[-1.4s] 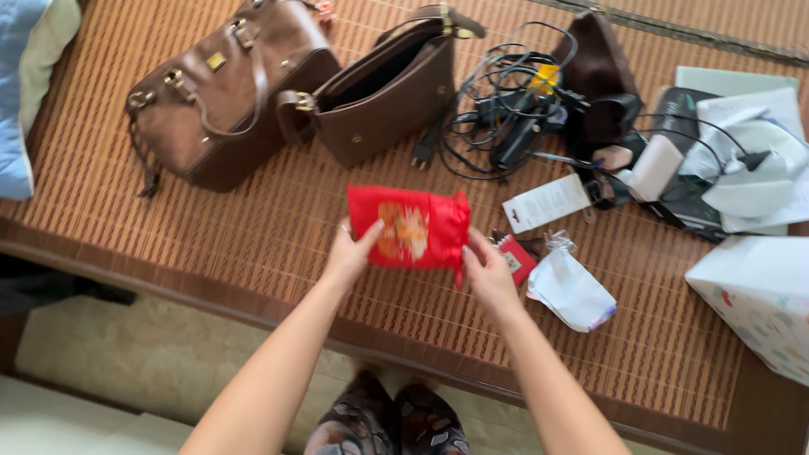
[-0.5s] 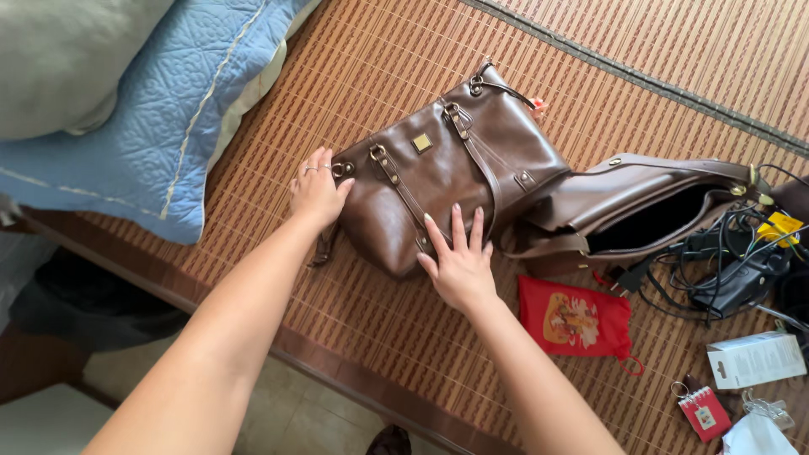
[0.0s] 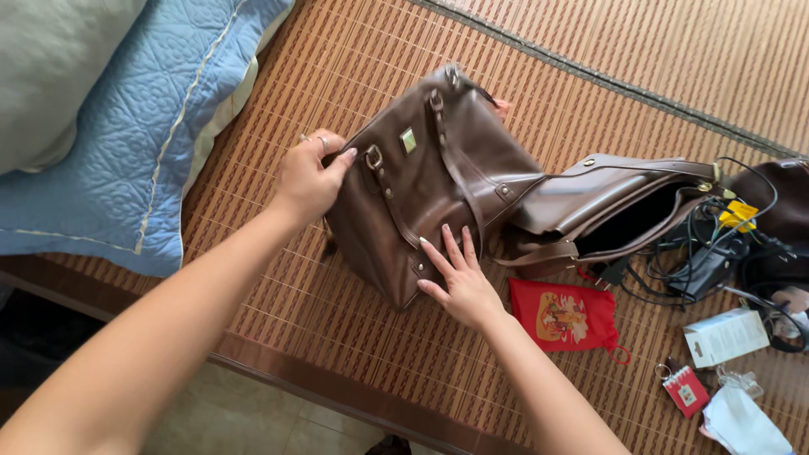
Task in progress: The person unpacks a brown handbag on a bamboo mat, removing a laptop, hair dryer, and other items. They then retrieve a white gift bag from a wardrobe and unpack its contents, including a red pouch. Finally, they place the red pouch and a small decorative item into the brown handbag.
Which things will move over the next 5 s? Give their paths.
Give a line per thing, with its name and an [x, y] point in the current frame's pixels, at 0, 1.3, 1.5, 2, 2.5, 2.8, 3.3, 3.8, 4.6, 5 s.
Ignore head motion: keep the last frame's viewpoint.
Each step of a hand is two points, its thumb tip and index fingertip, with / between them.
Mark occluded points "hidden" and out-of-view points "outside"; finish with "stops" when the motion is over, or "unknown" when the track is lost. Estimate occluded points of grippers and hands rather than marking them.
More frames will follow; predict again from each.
brown leather tote handbag: [430, 187] [399, 231] [423, 236] [425, 237] [424, 243] [416, 237] [428, 238] [430, 245] [415, 241] [408, 233]
small red velvet pouch with gold top: hidden hidden hidden hidden hidden hidden hidden [472, 205] [458, 235] [429, 233]
sheer red pouch with gold flowers: hidden hidden hidden hidden hidden [379, 225] [425, 204] [482, 176] hidden hidden
left hand: [362, 161]/[354, 157] [319, 287]/[330, 263] [328, 297]/[332, 269] [335, 287]/[327, 261] [330, 290]/[331, 268] [335, 266]/[316, 259] [350, 274]/[333, 262] [356, 264]/[337, 269] [337, 260]/[296, 221] [335, 268]/[312, 234]
right hand: [420, 284]/[424, 241] [382, 288]/[372, 263] [362, 270]/[355, 251] [396, 246]/[390, 238] [389, 253]/[377, 243] [397, 267]/[382, 253] [378, 228]/[376, 216] [466, 203]/[463, 186] [462, 233]/[466, 215] [362, 229]/[356, 222]

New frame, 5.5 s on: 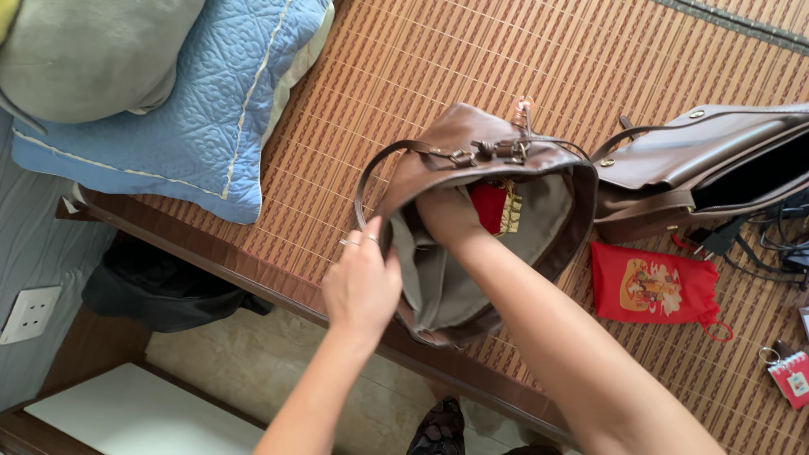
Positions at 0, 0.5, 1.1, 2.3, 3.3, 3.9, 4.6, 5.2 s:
small green and gold pin badge: hidden [507, 245] [512, 258] [525, 319] [532, 349] [547, 336] [588, 359] [674, 379]
left hand: [395, 248]/[373, 219] [391, 251]/[376, 230] [389, 252]/[376, 237] [384, 255]/[371, 235] [383, 255]/[373, 238] [544, 367]/[535, 331] [613, 411]/[578, 340] [701, 425]/[680, 359]
right hand: [426, 206]/[424, 196] [509, 246]/[502, 235] [506, 265]/[493, 242] [542, 325]/[510, 290] [551, 353]/[531, 325] [559, 349]/[566, 328] [595, 384]/[629, 384] [690, 397]/[743, 408]

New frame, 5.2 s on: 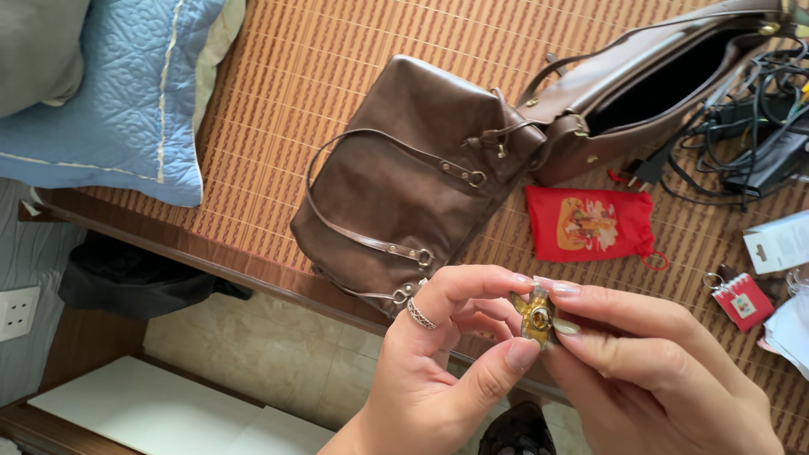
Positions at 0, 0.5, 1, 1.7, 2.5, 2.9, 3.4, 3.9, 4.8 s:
brown leather tote handbag: [407, 177] [407, 177] [407, 177] [406, 168] [366, 205] [360, 206] [357, 201] [362, 198] [357, 195]
small green and gold pin badge: [536, 317] [538, 243] [509, 266] [503, 274] stops
left hand: [529, 356]/[517, 290] [494, 259]/[465, 210] [435, 278]/[415, 217] [403, 275]/[387, 216] [256, 187]/[273, 155] [244, 181]/[248, 158] [251, 176]/[252, 154] stops
right hand: [535, 330]/[574, 334] [553, 258]/[556, 251] [519, 268]/[518, 265] [424, 213]/[432, 228] [319, 187]/[312, 152] [348, 227]/[345, 210] [405, 204]/[406, 185] [373, 214]/[363, 202] [381, 222]/[371, 211]

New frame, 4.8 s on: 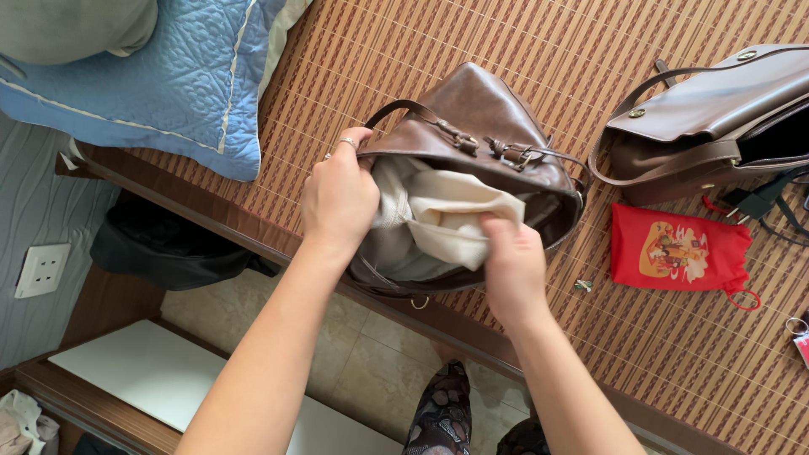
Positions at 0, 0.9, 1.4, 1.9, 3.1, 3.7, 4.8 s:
brown leather tote handbag: [461, 183] [430, 177] [399, 144] [430, 180] [403, 157] [478, 220] [426, 141]
small red velvet pouch with gold top: [539, 186] [539, 186] [539, 186] [504, 198] [474, 276] [579, 304] [639, 337]
left hand: [365, 157]/[368, 133] [339, 135]/[348, 108] [329, 115]/[327, 96] [353, 168]/[373, 123] [402, 77]/[384, 76] [417, 118]/[423, 108] [592, 299]/[566, 248]
right hand: [489, 215]/[476, 202] [429, 213]/[422, 198] [575, 272]/[580, 260] [446, 190]/[450, 140] [466, 254]/[451, 222] [586, 303]/[584, 290] [600, 288]/[585, 271]

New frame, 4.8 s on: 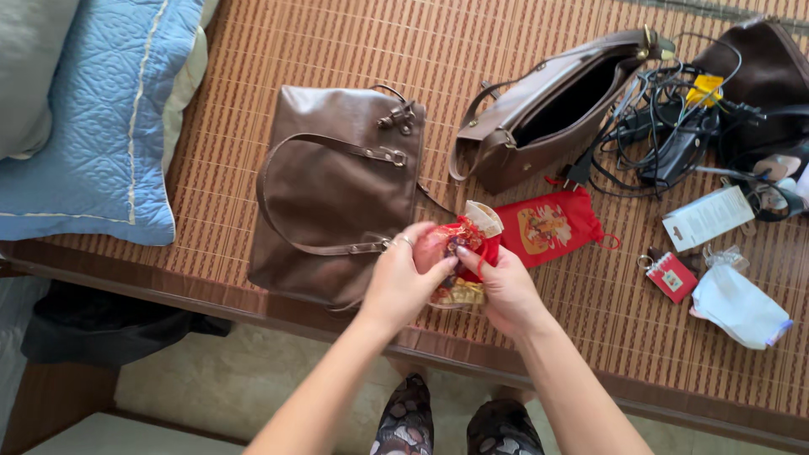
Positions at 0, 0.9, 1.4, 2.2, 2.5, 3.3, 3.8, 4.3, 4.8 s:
small red velvet pouch with gold top: [473, 273] [582, 279] [583, 268] [571, 263] stops
sheer red pouch with gold flowers: [453, 240] [564, 262] [570, 256] stops
small green and gold pin badge: [488, 239] [488, 239] hidden hidden [532, 239] outside outside [762, 283] [780, 272]
red mini notebook keychain: [671, 277] [671, 277] [671, 277] [671, 277] [671, 277] [671, 277] [671, 277] [671, 277] [676, 245]
white cloth with purple edge: [738, 306] [738, 306] [738, 306] [738, 306] [738, 306] [738, 306] [738, 306] [738, 306] [745, 261]
left hand: [452, 259]/[427, 226] [489, 234]/[479, 214] [484, 269]/[481, 266] [393, 201]/[394, 205] [518, 238]/[526, 236] [791, 348]/outside [794, 319]/[801, 303] [625, 273]/[611, 245] [628, 249]/[606, 233]
right hand: [465, 251]/[455, 242] [572, 271]/[573, 261] [570, 282]/[576, 263] [400, 344]/[389, 333] [554, 248]/[532, 247] [806, 342]/[786, 332] outside/[797, 323] [770, 284]/[762, 282] [715, 295]/[716, 261]

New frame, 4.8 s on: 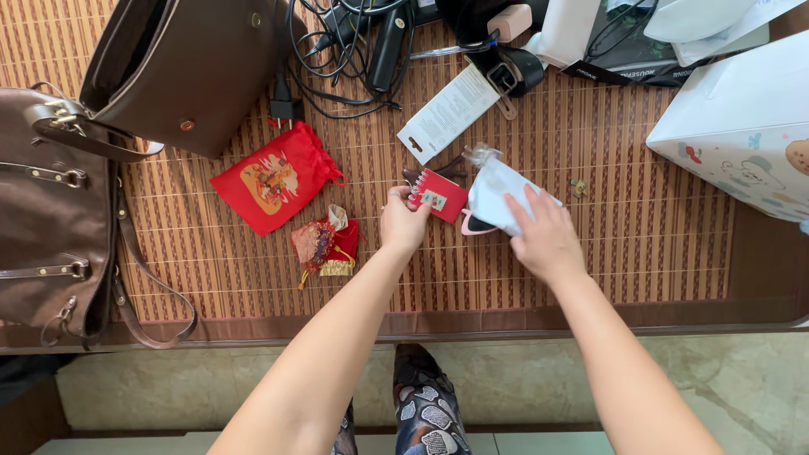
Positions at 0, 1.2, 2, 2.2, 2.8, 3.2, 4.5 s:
red drawstring pouch with printed picture: [272, 179] [210, 203] [182, 237] stops
sheer red pouch with gold flowers: [316, 239] [316, 239] [339, 267] [340, 296] [303, 318] [304, 324] [297, 345]
red mini notebook keychain: [437, 196] [371, 239] stops
white cloth with purple edge: [506, 196] [457, 235] stops
left hand: [431, 204]/[408, 192] [268, 209]/[268, 204] [316, 272]/[329, 266] [303, 290]/[319, 283] [256, 309]/[272, 298] [248, 325]/[273, 298] [255, 363]/[281, 307]
right hand: [522, 234]/[512, 195] [335, 191]/[332, 187] [378, 255]/[371, 250] [397, 281]/[394, 270] [392, 306]/[382, 294] [394, 309]/[384, 298] [396, 326]/[389, 315]

